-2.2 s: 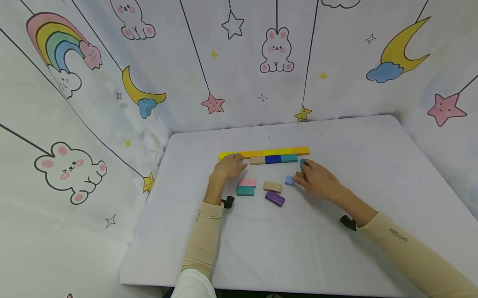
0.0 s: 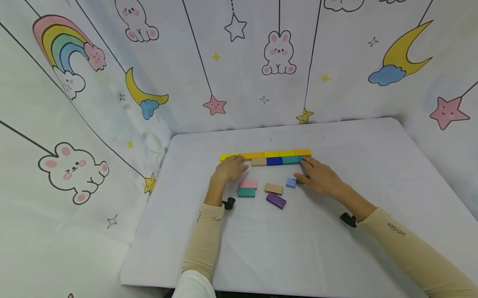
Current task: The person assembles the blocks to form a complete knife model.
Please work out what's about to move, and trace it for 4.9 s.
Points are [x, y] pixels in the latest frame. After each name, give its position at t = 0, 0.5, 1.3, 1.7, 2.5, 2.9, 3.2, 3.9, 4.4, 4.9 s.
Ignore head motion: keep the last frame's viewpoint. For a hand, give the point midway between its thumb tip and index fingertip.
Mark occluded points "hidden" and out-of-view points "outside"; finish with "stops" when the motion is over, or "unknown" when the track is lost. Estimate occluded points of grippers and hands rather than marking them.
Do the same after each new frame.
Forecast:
brown wooden block: hidden hidden [304, 179] [303, 178] [292, 173] [289, 173] [285, 172] [280, 172] [276, 171] [269, 171]
right hand: [301, 168] [302, 173] [308, 189] [305, 190] [293, 185] [290, 184] [286, 184] [280, 184] [275, 182] [269, 181]

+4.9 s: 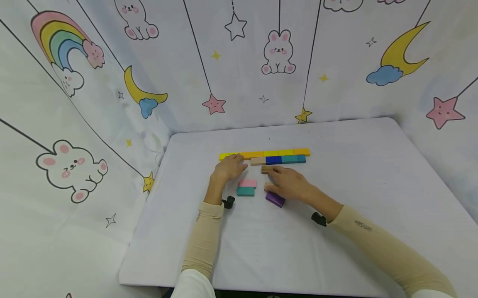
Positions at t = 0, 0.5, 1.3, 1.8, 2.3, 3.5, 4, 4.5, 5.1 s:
brown wooden block: [269, 170] [262, 168] stops
pink block: [248, 183] [248, 183] [248, 183] [248, 183] [248, 183] [245, 183] [250, 182] [254, 181] [263, 181]
right hand: [268, 180] [261, 179] [257, 178] [256, 178] [257, 178] [248, 194] [251, 194] [255, 194] [261, 194]

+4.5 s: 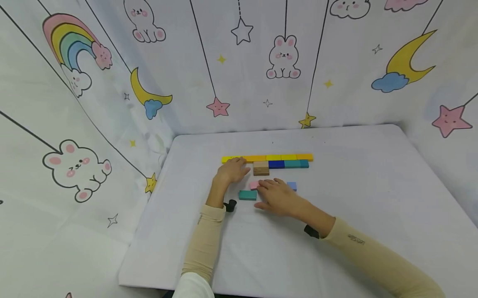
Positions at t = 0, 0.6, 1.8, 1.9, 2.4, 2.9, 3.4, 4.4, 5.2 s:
pink block: [256, 185] [265, 184] [276, 180] [276, 179] [277, 176] [277, 172] stops
right hand: [257, 198] [264, 198] [274, 192] [275, 192] [276, 190] [275, 186] [274, 184] [273, 183] [282, 184]

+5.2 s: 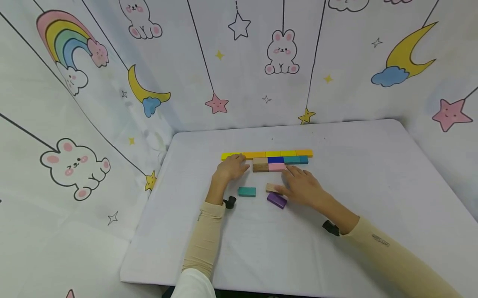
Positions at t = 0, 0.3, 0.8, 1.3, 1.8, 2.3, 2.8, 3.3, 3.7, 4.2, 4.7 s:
light tan wooden block: [273, 188] [273, 188] [273, 188] [273, 188] [273, 187] [274, 183] [275, 179] [276, 177] [282, 176] [287, 175] [292, 174]
right hand: [281, 181] [287, 186] [291, 193] [285, 202] [278, 203] [276, 197] [277, 192] [279, 190] [284, 189] [289, 188] [294, 187]

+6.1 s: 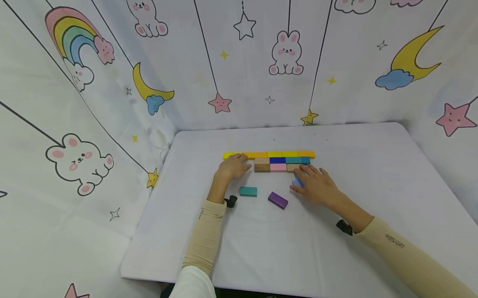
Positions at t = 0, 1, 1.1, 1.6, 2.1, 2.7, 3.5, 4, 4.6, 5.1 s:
purple block: [278, 200] [278, 200] [278, 200] [278, 200] [277, 200] [277, 199] [273, 192] [268, 187] [264, 182] [263, 177]
right hand: [295, 179] [289, 182] [287, 184] [279, 202] [274, 217] [272, 225] [265, 212] [262, 206] [259, 198] [259, 192]

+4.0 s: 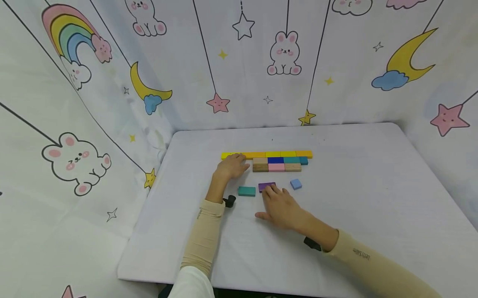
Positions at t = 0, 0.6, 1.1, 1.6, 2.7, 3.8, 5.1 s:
purple block: [267, 187] [263, 182] [262, 177] stops
teal rectangular block: [246, 191] [246, 191] [246, 191] [246, 191] [246, 191] [250, 192] [267, 190]
right hand: [261, 205] [258, 198] [257, 192] [257, 188] [247, 196] [247, 208] [266, 205]

